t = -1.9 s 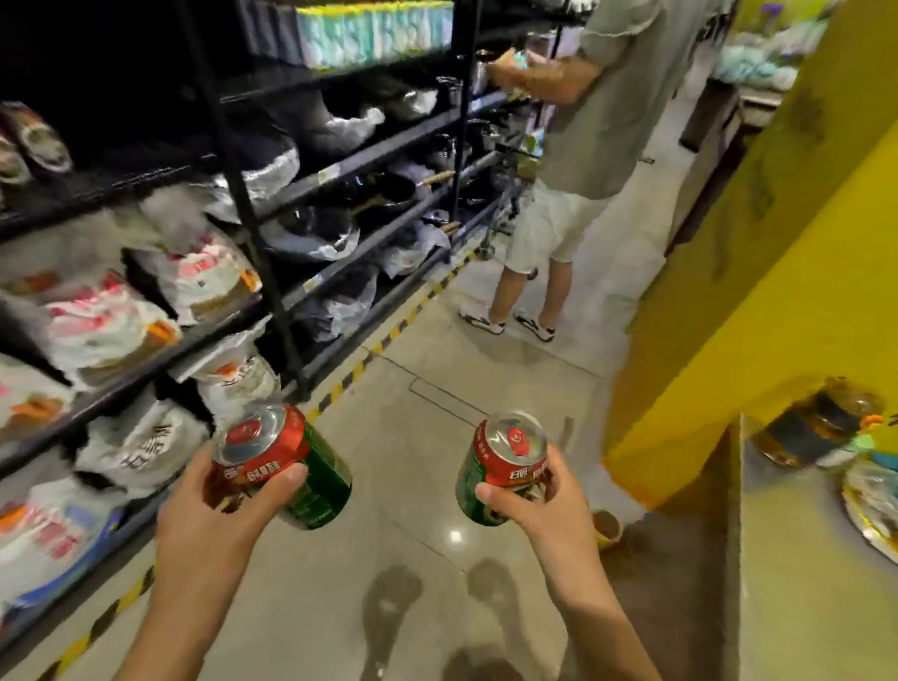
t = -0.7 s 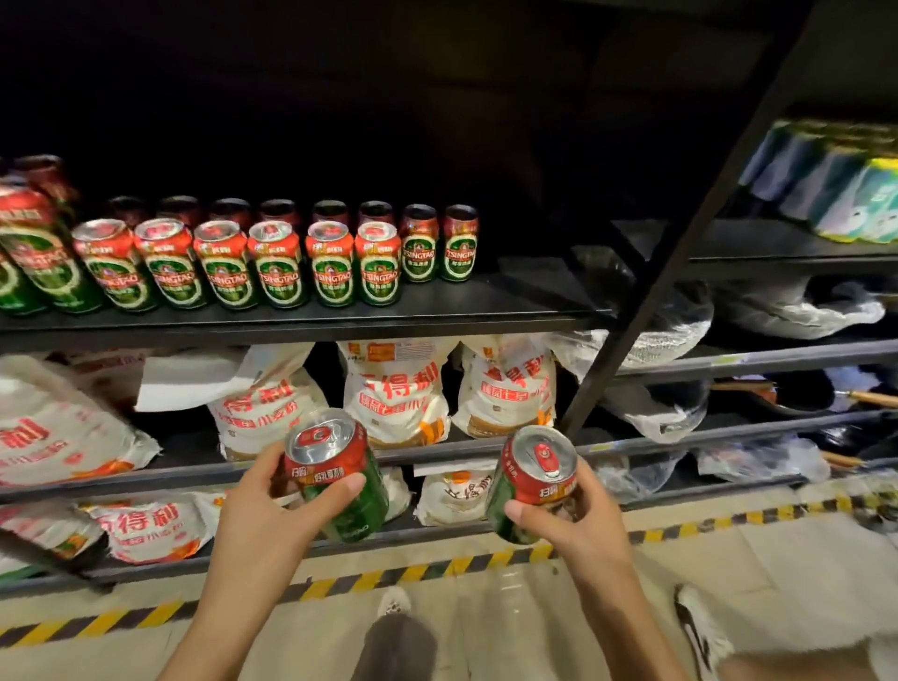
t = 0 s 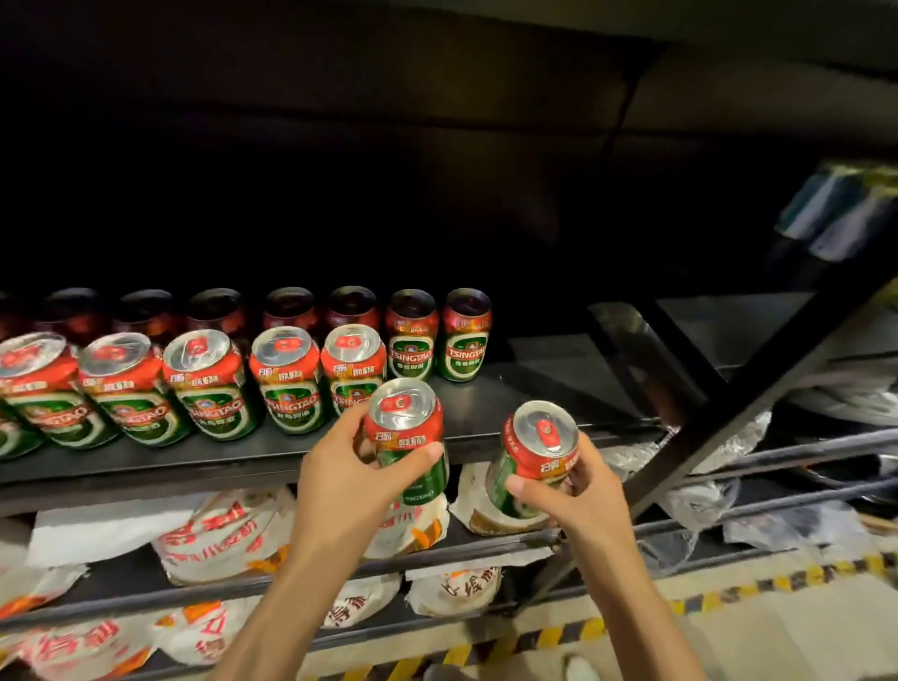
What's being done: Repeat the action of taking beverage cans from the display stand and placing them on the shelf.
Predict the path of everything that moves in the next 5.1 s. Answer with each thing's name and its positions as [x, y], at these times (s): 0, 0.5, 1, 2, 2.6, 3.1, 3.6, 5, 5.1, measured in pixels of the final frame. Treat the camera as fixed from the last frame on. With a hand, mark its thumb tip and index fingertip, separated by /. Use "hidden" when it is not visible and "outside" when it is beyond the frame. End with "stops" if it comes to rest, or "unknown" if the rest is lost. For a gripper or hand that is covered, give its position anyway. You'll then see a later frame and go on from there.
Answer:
red and green Tsingtao beer can: [408, 440] [432, 391] [433, 374] [436, 382] [438, 384] [440, 382] [439, 385] [425, 378] [425, 377]
red and green Tsingtao beer can: [533, 458] [516, 379] [502, 362] [500, 365] [501, 365] [502, 365] [501, 366] [489, 366] [487, 366]
left hand: [436, 452]/[404, 401] [465, 397]/[423, 362] [464, 380]/[418, 346] [457, 419]/[405, 378] [462, 417]/[413, 381] [470, 409]/[411, 380] [477, 409]/[412, 385] [446, 414]/[398, 382] [445, 411]/[398, 382]
right hand: [508, 493]/[525, 433] [488, 407]/[506, 360] [477, 391]/[492, 348] [480, 411]/[495, 360] [479, 412]/[496, 360] [479, 413]/[496, 362] [478, 414]/[494, 363] stops

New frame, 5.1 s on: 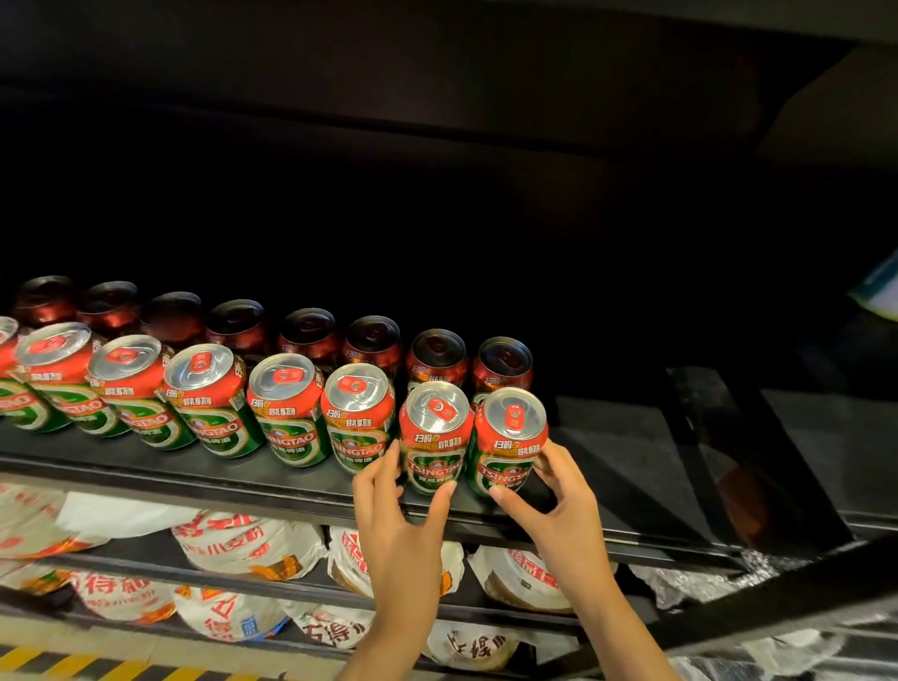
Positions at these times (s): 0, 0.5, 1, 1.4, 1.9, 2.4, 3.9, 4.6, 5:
left hand: [451, 480]/[402, 436] [440, 479]/[395, 438] [428, 493]/[400, 447] [417, 675]/[435, 636] unknown
right hand: [491, 489]/[516, 431] [482, 490]/[514, 434] [481, 489]/[517, 431] outside unknown

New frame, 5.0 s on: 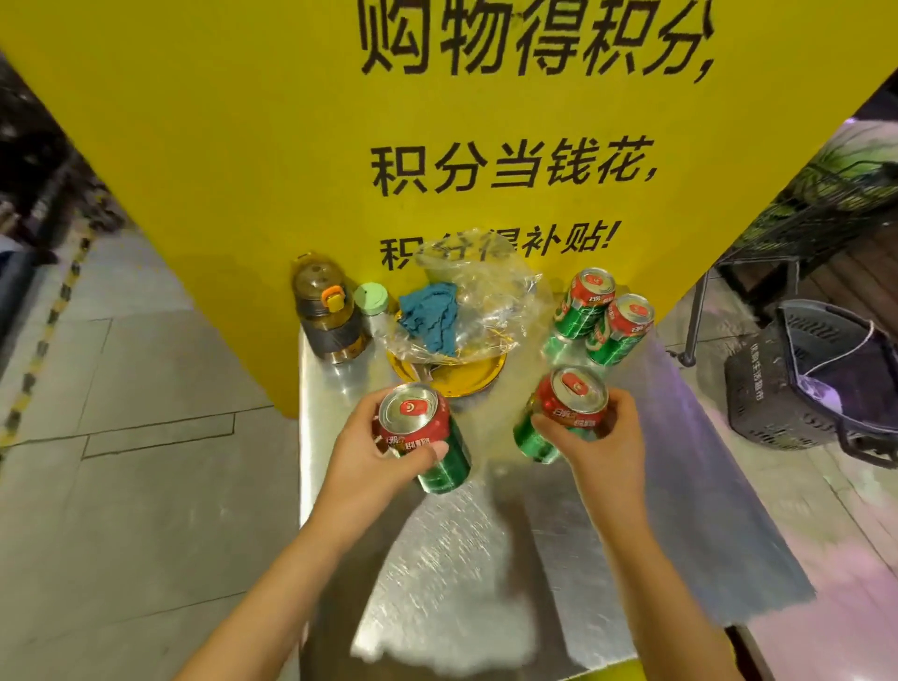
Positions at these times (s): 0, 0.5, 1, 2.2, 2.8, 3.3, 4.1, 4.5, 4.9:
red and green Tsingtao beer can: [422, 437] outside hidden hidden hidden hidden hidden hidden hidden
red and green Tsingtao beer can: [561, 413] outside outside hidden hidden hidden hidden outside outside
left hand: [449, 453]/[418, 397] outside unknown
right hand: [532, 422]/[579, 390] outside outside unknown

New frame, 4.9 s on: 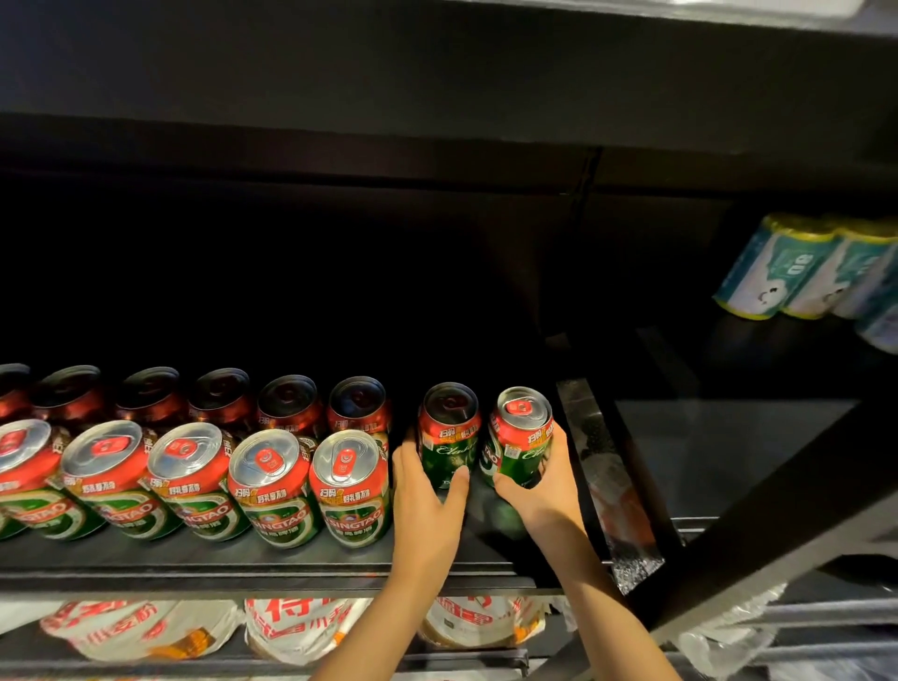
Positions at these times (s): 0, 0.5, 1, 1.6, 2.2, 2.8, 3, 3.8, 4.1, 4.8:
red and green Tsingtao beer can: [449, 433] [453, 438] [453, 440] [451, 443] [452, 443] [444, 442] [442, 442] [431, 438] [431, 438] [425, 431]
red and green Tsingtao beer can: [516, 437] [518, 437] [520, 435] [520, 435] [515, 434] [509, 438] [508, 438] [499, 438] [495, 436] [490, 434]
left hand: [465, 465]/[438, 444] [467, 469]/[445, 450] [475, 470]/[440, 439] [478, 472]/[438, 440] [480, 473]/[425, 438] [468, 467]/[407, 437] [462, 476]/[403, 445] [450, 505]/[406, 457] [454, 503]/[399, 457] [466, 505]/[413, 456]
right hand: [487, 477]/[524, 415] [492, 476]/[532, 413] [487, 473]/[527, 423] [489, 467]/[528, 417] [491, 465]/[519, 420] [487, 468]/[512, 426] [487, 467]/[510, 425] [481, 469]/[499, 428] [477, 466]/[496, 424] [473, 466]/[491, 426]

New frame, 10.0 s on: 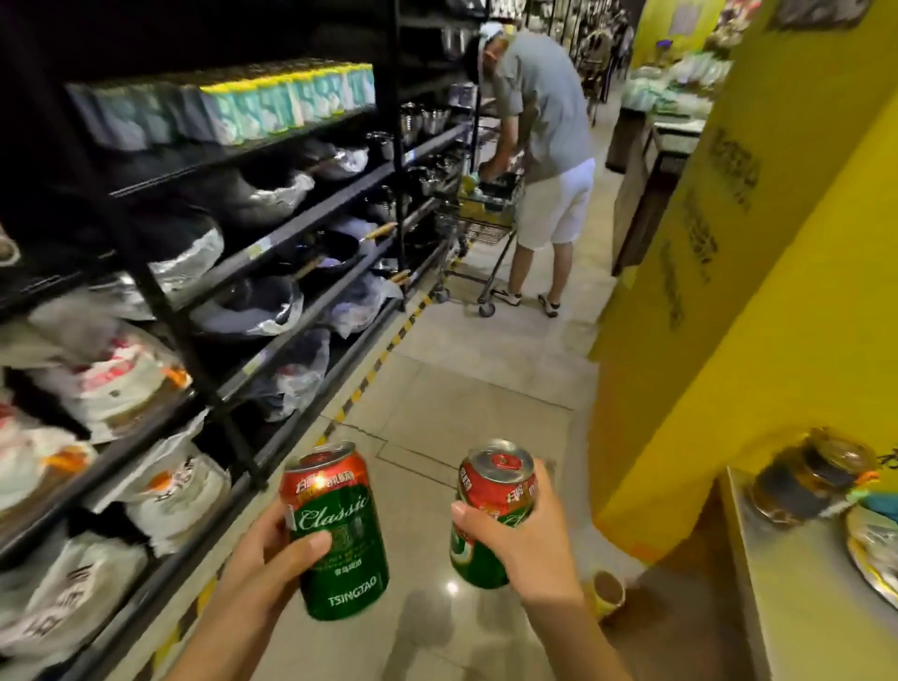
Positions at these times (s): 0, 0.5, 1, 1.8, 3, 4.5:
red and green Tsingtao beer can: [334, 531] [111, 461] [81, 322] outside outside outside
red and green Tsingtao beer can: [492, 514] [280, 410] [210, 290] [60, 239] [26, 234] [33, 247]
left hand: [337, 585]/[339, 485] [110, 467]/[114, 432] [88, 313]/[66, 316] outside [11, 251]/outside [15, 263]/outside
right hand: [446, 512]/[494, 464] [228, 422]/[260, 370] [172, 296]/[186, 262] [25, 246]/[37, 223] [12, 244]/[10, 213] [34, 264]/[34, 234]

